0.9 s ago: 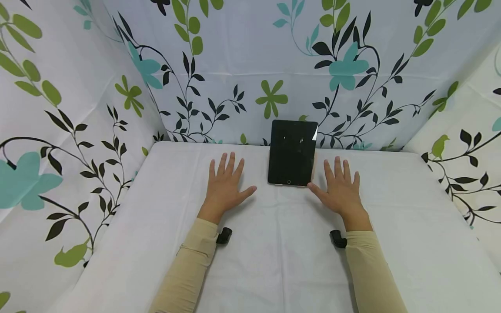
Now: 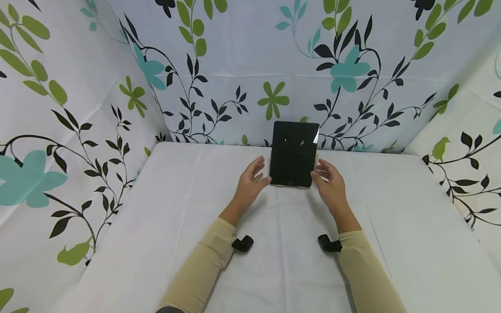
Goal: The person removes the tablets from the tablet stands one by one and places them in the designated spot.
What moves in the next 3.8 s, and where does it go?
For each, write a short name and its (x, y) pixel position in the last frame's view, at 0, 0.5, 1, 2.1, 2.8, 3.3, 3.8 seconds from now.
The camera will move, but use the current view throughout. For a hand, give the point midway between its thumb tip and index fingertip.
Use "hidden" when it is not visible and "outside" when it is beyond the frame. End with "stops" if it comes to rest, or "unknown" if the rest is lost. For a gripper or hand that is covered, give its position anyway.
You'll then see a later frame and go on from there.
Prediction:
left hand: (262, 167) (264, 170) (266, 175) (269, 174) stops
right hand: (312, 165) (309, 169) (307, 178) (305, 180) (308, 179) (308, 177) (310, 172)

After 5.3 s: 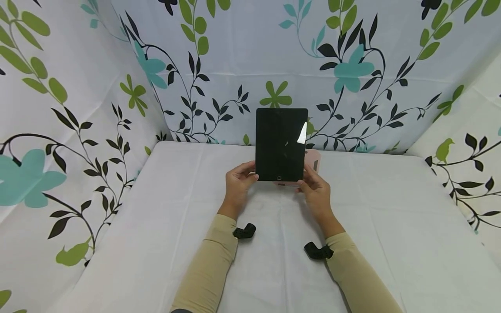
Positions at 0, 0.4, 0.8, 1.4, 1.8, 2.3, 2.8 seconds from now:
black tablet: (281, 145) (272, 146) (262, 146) (252, 149) (249, 154) (246, 162) (244, 167)
left hand: (254, 169) (247, 171) (235, 171) (226, 174) (224, 175) (220, 177) (220, 177)
right hand: (296, 172) (288, 173) (279, 174) (269, 175) (266, 178) (261, 181) (260, 183)

